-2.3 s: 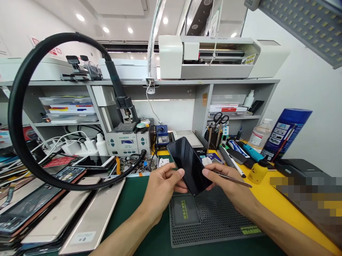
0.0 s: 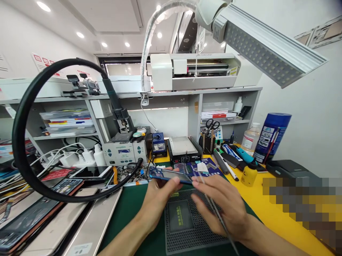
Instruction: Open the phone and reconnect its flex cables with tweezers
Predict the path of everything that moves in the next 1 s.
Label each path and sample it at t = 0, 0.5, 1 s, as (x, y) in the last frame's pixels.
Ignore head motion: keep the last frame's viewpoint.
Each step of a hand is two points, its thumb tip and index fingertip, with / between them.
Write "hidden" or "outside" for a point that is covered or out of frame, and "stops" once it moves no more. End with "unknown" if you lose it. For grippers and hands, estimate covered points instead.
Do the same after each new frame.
blue smartphone with open back: (171, 176) (167, 178) (175, 183)
metal tweezers: (216, 211) (208, 202) hidden
left hand: (178, 175)/(175, 169) (168, 176)/(171, 173) (165, 169)/(172, 174)
right hand: (200, 193)/(194, 184) (213, 186)/(194, 175) (181, 200)/(168, 179)

